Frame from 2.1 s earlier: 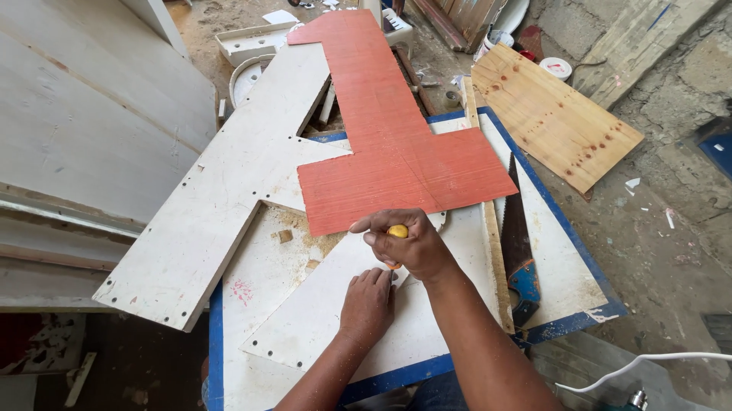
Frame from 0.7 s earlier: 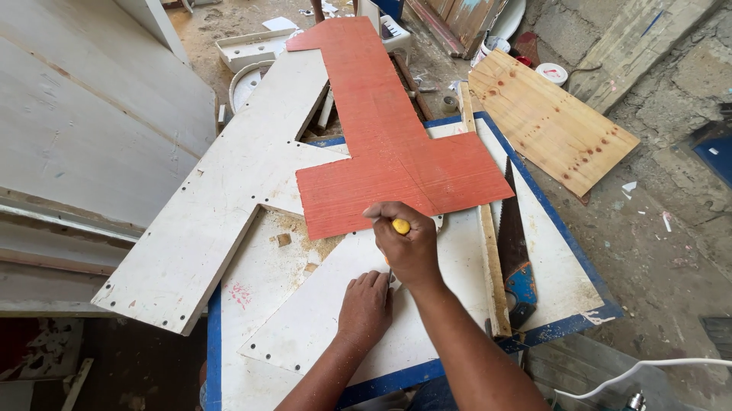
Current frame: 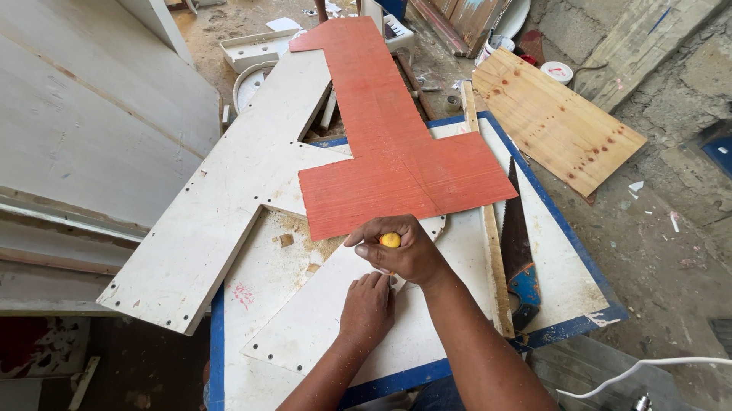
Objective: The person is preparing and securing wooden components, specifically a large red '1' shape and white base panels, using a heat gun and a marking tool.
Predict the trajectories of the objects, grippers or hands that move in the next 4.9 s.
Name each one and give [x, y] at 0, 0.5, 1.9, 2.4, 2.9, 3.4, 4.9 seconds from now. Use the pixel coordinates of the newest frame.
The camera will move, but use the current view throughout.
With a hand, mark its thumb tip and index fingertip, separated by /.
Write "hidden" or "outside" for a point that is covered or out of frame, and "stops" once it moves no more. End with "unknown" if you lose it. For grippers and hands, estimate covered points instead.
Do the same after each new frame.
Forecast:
orange-handled screwdriver: [390, 242] [391, 240] [401, 232] [406, 231] [394, 241] [387, 233] [396, 239]
right hand: [356, 249]/[349, 244] [362, 241]/[352, 243] [382, 221]/[370, 216] [391, 218]/[378, 209] [365, 238]/[345, 233] [362, 224]/[342, 224] [371, 242]/[366, 245]

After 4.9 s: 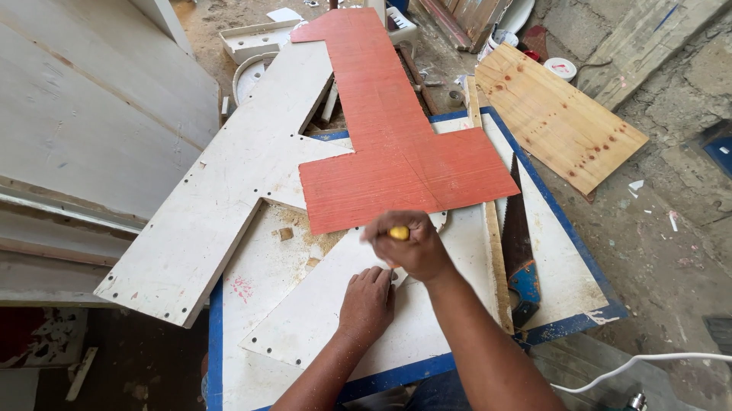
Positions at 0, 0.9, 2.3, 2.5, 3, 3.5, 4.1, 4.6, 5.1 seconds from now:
orange-handled screwdriver: [398, 235] [398, 228] [503, 331] [478, 353] [423, 357] [408, 354] [407, 356] [413, 346] [415, 346]
left hand: [390, 287]/[392, 281] [390, 287]/[392, 280] [409, 290]/[399, 248] [401, 318]/[396, 271] [325, 313]/[307, 279] [242, 331]/[227, 320] [266, 352]/[256, 348] [313, 225]/[292, 219] [325, 195]/[322, 195]
right hand: [373, 238]/[367, 241] [374, 214]/[366, 210] [486, 330]/[495, 326] [443, 355]/[452, 340] [399, 355]/[407, 353] [388, 356]/[393, 338] [391, 356]/[394, 345] [405, 335]/[408, 323] [404, 332]/[408, 319]

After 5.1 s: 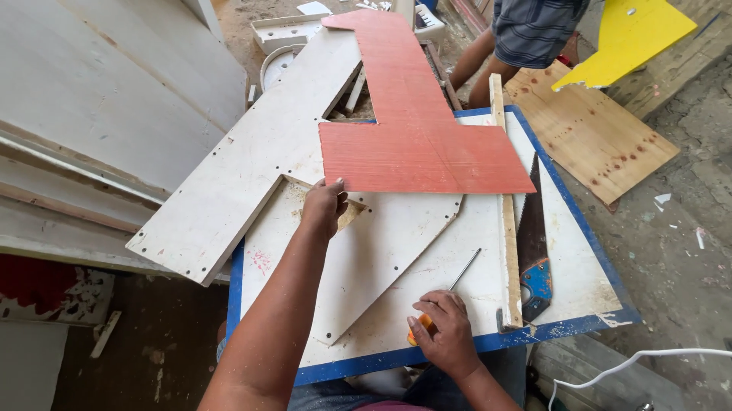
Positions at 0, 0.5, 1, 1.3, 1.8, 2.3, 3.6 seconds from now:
red wooden number 1 cutout: [412, 107] [396, 162] [388, 168] [405, 156] [476, 133] [518, 190] [373, 220]
left hand: [343, 181]/[340, 181] [316, 279]/[315, 269] [308, 289]/[312, 279] [349, 284]/[350, 271] [409, 302]/[410, 302] [300, 278]/[284, 257] [111, 222]/[112, 233]
right hand: [411, 317]/[415, 306] [413, 316]/[416, 305] [416, 312]/[418, 297] [464, 249]/[444, 233] [524, 260]/[523, 246] [587, 293]/[598, 276] [388, 293]/[386, 289]

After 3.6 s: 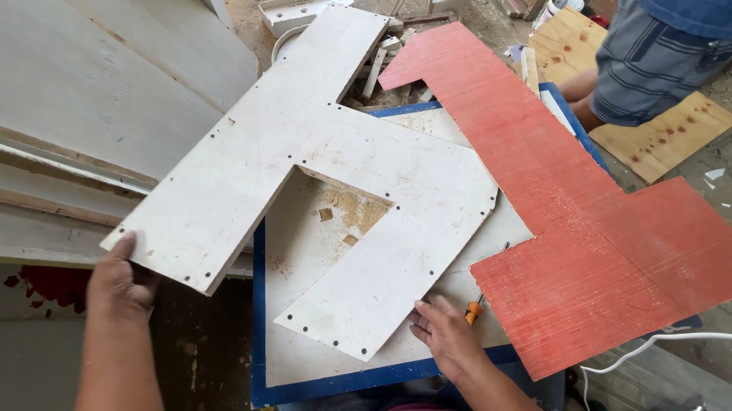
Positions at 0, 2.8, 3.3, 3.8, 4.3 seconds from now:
white wooden letter h panel: [311, 136] hidden outside outside outside
right hand: [418, 301]/[415, 296] [225, 328]/[223, 303] [233, 365]/[224, 341] outside outside/[26, 380]

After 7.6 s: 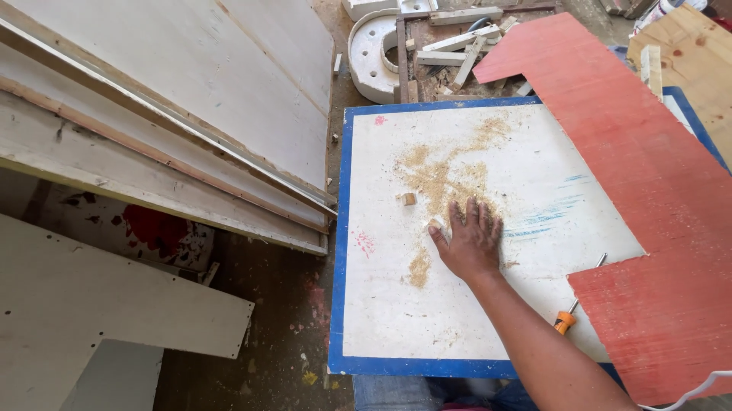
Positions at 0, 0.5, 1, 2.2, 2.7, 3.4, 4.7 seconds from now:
red wooden number 1 cutout: [669, 188] [669, 188] [669, 188] [669, 188] [669, 188] [669, 188] [612, 123]
small wooden block: [435, 225] [435, 225] [435, 225] [302, 239] hidden hidden hidden
right hand: [431, 225]/[453, 207] [429, 227]/[451, 207] [439, 237]/[454, 209] [461, 276]/[466, 250] [452, 283]/[456, 256] outside [606, 301]/[609, 278]

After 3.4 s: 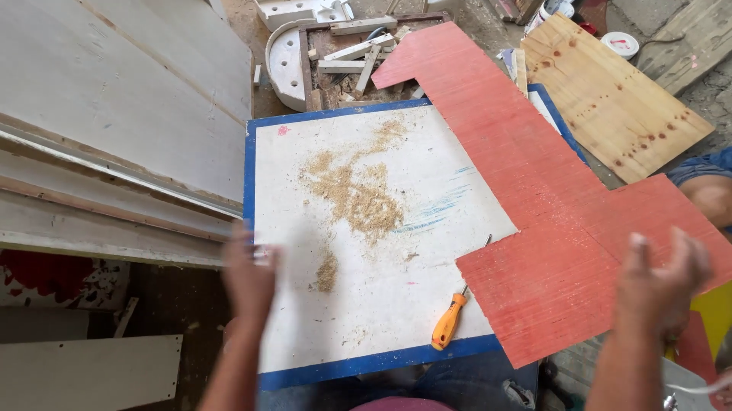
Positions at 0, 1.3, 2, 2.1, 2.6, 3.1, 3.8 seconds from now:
red wooden number 1 cutout: [541, 183] [473, 119] [382, 190] [382, 189] [375, 171] [369, 166] [387, 203]
long wooden strip: [520, 71] [520, 71] [520, 71] [520, 71] [520, 71] [530, 167] [528, 172]
left hand: [276, 249]/[246, 219] [330, 187]/[326, 187] [278, 240]/[284, 251] [274, 239]/[285, 249] [253, 225]/[266, 232] [239, 223]/[253, 228] [286, 258]/[292, 267]
right hand: [640, 238]/[677, 230] [488, 279]/[490, 258] [528, 293]/[526, 278] [528, 287]/[553, 257] [509, 312]/[529, 290] [557, 309]/[556, 281] [556, 309]/[542, 280]

